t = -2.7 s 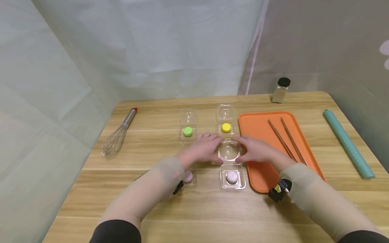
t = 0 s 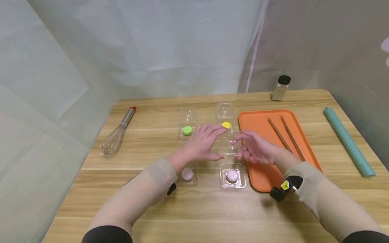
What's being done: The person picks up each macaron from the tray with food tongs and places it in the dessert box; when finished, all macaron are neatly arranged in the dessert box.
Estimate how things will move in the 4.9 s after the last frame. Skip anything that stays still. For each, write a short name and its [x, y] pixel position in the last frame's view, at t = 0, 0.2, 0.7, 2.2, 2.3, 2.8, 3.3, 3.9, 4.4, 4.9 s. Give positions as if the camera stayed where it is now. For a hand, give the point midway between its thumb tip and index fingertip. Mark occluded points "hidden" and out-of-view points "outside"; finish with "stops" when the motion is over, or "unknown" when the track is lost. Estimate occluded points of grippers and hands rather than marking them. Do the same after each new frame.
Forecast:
clear plastic dessert box lid: [230, 143] [231, 143] [234, 144] [233, 158] [233, 162] [233, 175] stops
left hand: [219, 144] [219, 144] [223, 147] [222, 161] [222, 164] [221, 177] stops
right hand: [231, 138] [232, 137] [235, 140] [234, 161] [234, 164] [233, 176] stops

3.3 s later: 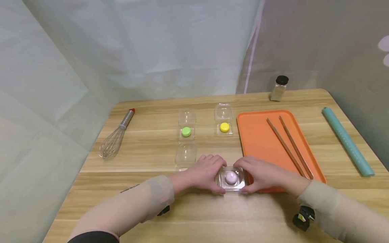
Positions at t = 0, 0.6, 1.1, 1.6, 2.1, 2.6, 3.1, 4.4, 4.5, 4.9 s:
left hand: [219, 180] [219, 178] [220, 177] [220, 179] [220, 178] [218, 173] [197, 161] [174, 150] [174, 149] [177, 145]
right hand: [231, 180] [231, 179] [230, 179] [229, 178] [228, 177] [228, 169] [212, 154] [188, 149] [188, 148] [191, 141]

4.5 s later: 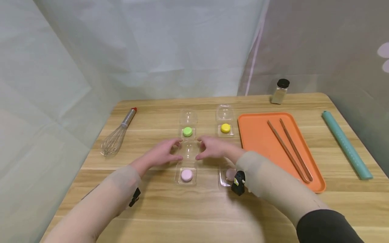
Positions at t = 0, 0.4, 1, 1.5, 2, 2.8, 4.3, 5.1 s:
left hand: [176, 149] [178, 144] [184, 144] [185, 145] [185, 145] [185, 145] [181, 142] [179, 154]
right hand: [190, 148] [193, 141] [198, 143] [198, 138] [197, 134] [194, 138] [194, 143] [186, 155]

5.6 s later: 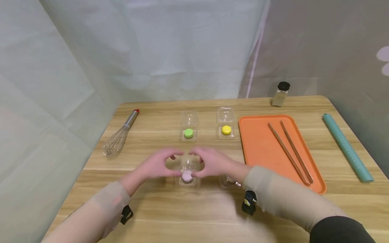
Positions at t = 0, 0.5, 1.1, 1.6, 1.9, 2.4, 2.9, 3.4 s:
clear plastic dessert box lid: [189, 164] [187, 176] stops
left hand: [176, 165] [174, 177] [176, 176] [176, 175] [175, 176] [175, 175] [175, 162] [195, 124]
right hand: [183, 165] [182, 178] [182, 181] [183, 180] [183, 178] [184, 176] [197, 153] [220, 119]

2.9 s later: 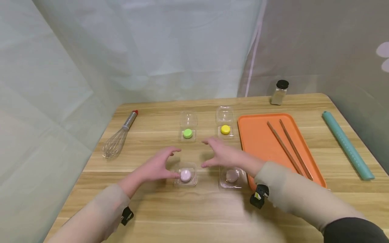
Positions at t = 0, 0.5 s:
left hand: [174, 162] [193, 124]
right hand: [196, 153] [219, 119]

